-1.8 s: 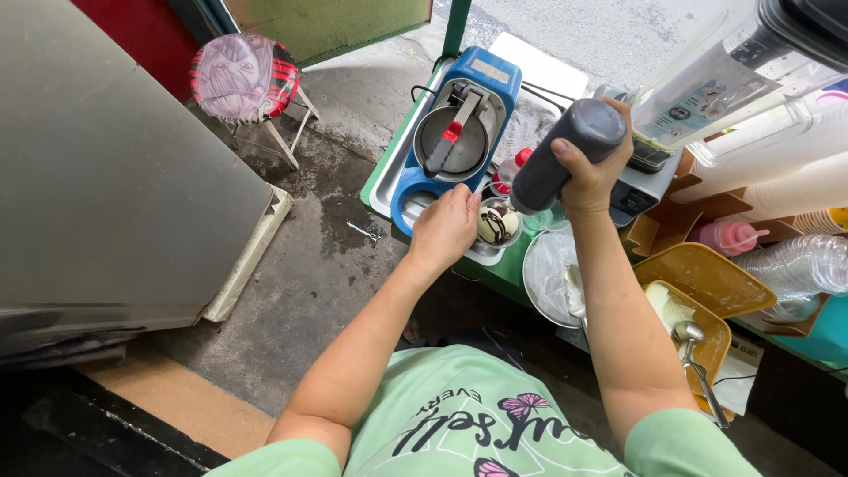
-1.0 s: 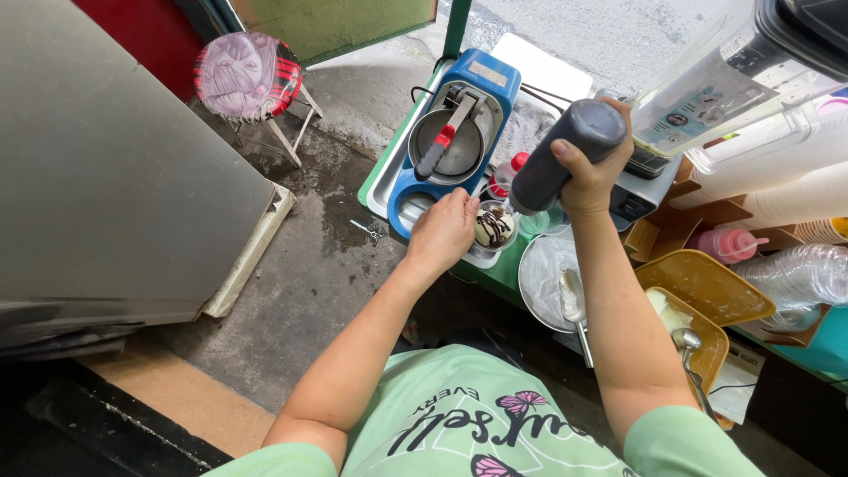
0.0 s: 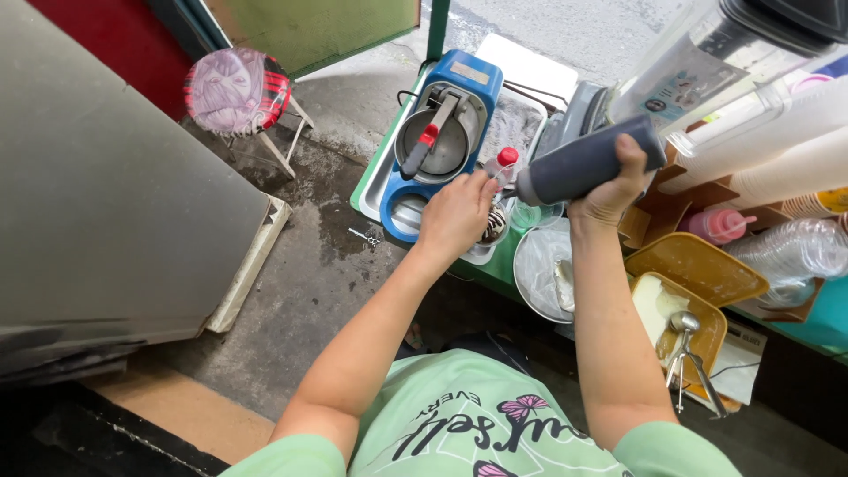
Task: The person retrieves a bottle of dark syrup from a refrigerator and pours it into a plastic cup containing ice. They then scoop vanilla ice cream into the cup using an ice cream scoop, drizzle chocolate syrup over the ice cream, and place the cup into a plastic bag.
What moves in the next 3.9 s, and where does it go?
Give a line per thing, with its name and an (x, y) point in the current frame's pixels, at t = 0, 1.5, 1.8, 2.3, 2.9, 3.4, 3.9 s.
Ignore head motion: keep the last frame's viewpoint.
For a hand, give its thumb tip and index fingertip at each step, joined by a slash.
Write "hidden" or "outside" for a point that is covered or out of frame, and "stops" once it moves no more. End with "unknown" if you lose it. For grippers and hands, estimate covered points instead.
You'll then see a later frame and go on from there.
dark chocolate syrup squeeze bottle: (586, 162) (713, 209) (721, 203) (697, 198) (689, 204) (675, 197) (675, 197)
clear plastic dome lid: hidden (780, 287) (780, 287) (780, 287) (777, 285) (828, 293) (560, 262)
left hand: (494, 183)/(485, 196) (741, 194)/(717, 195) (746, 184)/(727, 184) (707, 193)/(687, 189) (696, 198)/(673, 192) (724, 217)/(679, 213) (495, 260)/(479, 269)
right hand: (618, 132)/(623, 126) (713, 205)/(694, 188) (721, 198)/(697, 182) (691, 205)/(664, 196) (791, 285)/(826, 260) (841, 306)/outside (555, 282)/(597, 234)

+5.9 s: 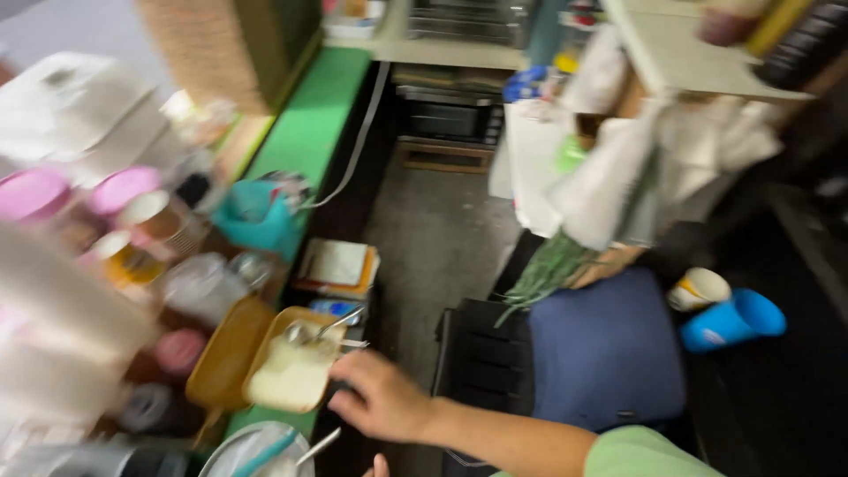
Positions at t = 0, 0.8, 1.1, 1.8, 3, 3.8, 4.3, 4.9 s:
small translucent plastic bag: hidden (717, 182) (724, 186) (750, 182) (755, 173) (519, 368) outside (277, 452)
left hand: (404, 443)/(398, 458) (666, 280)/(652, 286) (671, 273)/(656, 277) (741, 227)/(734, 227) (748, 179)/(735, 202) (467, 417)/(464, 434) outside outside
right hand: (340, 396)/(334, 378) (712, 208)/(712, 220) (725, 219)/(730, 220) (745, 224)/(757, 223) (741, 185)/(738, 194) (516, 372)/(513, 370) outside (278, 435)/(272, 433)

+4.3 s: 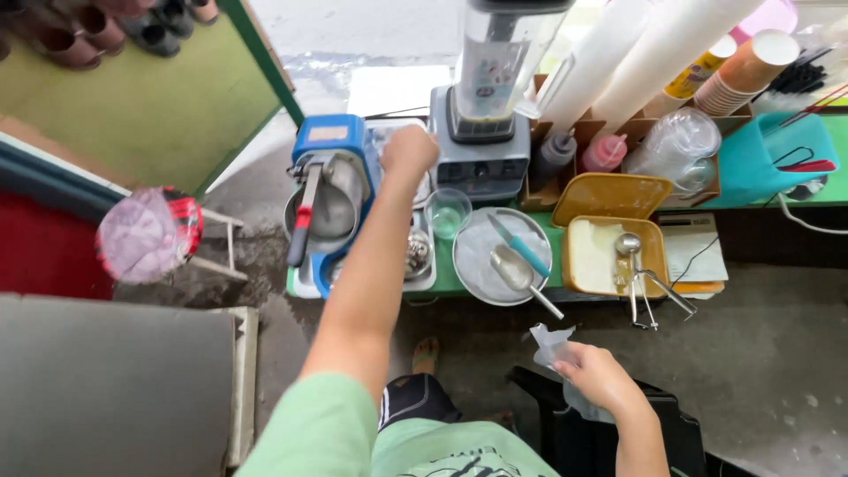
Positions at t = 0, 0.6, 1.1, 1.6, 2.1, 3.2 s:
small translucent plastic bag: (567, 368) (608, 283) (632, 248) (665, 278) (635, 301) (554, 324)
left hand: (429, 147)/(424, 151) (418, 153)/(410, 142) (392, 165)/(390, 158) (630, 254)/(623, 231) (640, 311)/(626, 300) (523, 317)/(535, 317)
right hand: (560, 365)/(564, 368) (625, 280)/(620, 272) (644, 257)/(633, 254) (668, 268)/(655, 236) (641, 286)/(649, 285) (563, 311)/(558, 273)

